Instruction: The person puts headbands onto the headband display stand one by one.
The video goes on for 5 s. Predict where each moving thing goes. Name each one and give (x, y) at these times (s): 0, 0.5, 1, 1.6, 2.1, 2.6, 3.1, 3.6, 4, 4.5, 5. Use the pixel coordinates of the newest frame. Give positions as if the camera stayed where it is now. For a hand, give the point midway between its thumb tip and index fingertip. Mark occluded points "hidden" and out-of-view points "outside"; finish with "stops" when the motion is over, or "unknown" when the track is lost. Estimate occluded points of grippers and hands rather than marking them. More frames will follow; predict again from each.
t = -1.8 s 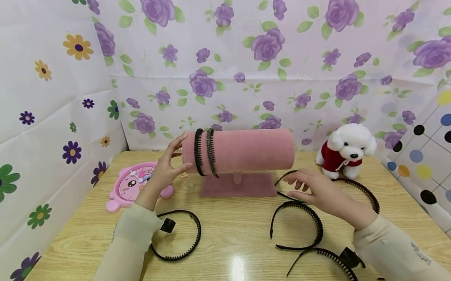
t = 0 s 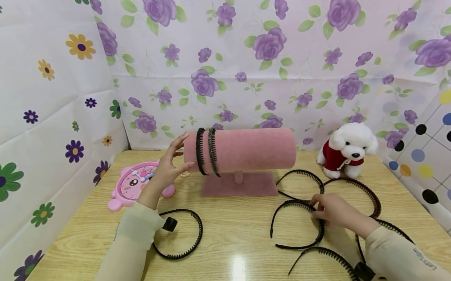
thick black toothed headband: (299, 225) (300, 221) (309, 213) (321, 191) (321, 167) (311, 149) (298, 141) (293, 143) (294, 145) (291, 146) (287, 147)
right hand: (306, 210) (306, 203) (313, 192) (320, 172) (318, 152) (306, 137) (293, 131) (285, 135) (285, 137) (282, 137) (279, 137)

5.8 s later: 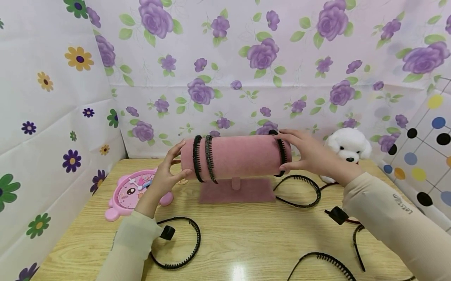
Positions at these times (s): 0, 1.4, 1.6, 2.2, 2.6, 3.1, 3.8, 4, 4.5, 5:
thick black toothed headband: (281, 152) (269, 154) (266, 155) (258, 156) (251, 156) (243, 157) (234, 157) (231, 157) (225, 158) (219, 158)
right hand: (273, 152) (259, 152) (257, 152) (249, 151) (243, 151) (234, 151) (225, 152) (223, 152) (216, 152) (211, 153)

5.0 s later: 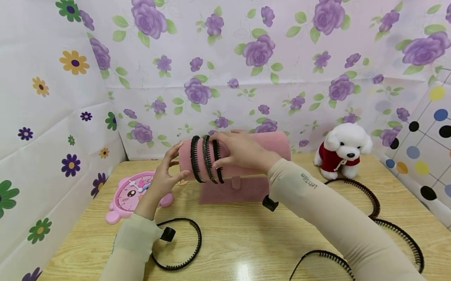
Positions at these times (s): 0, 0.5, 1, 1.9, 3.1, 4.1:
right hand: (209, 153) (208, 152) (224, 153) (270, 179) (311, 230) (321, 249)

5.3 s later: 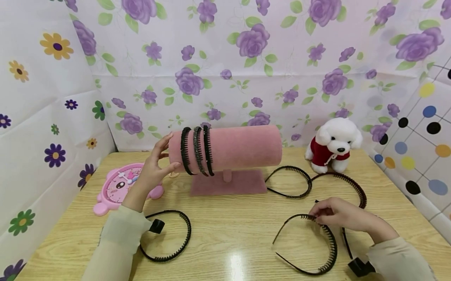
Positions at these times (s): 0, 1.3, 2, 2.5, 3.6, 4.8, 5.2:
thin black toothed headband: (307, 244) (306, 223) (313, 195) (304, 164) (280, 142) (271, 144) (271, 144)
right hand: (308, 216) (307, 198) (305, 175) (297, 145) (267, 127) stops

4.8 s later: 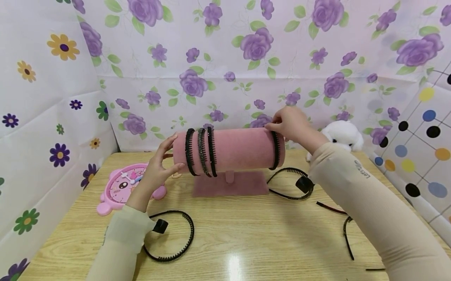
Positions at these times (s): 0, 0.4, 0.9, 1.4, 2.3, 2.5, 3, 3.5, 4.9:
thin black toothed headband: (276, 146) (276, 146) (275, 146) (274, 146) (266, 147) (264, 147) (259, 147) (251, 148) (234, 150)
right hand: (265, 129) (268, 129) (270, 146) (267, 151) (258, 148) (257, 147) (252, 146) (244, 145) (227, 142)

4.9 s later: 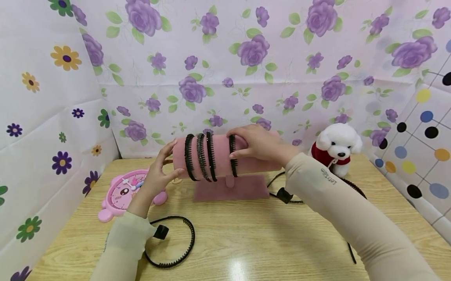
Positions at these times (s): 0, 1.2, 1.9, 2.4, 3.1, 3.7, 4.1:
thin black toothed headband: (233, 154) (222, 155) stops
right hand: (225, 146) (214, 146) (230, 140) (253, 132) (280, 145) (293, 162) (299, 171)

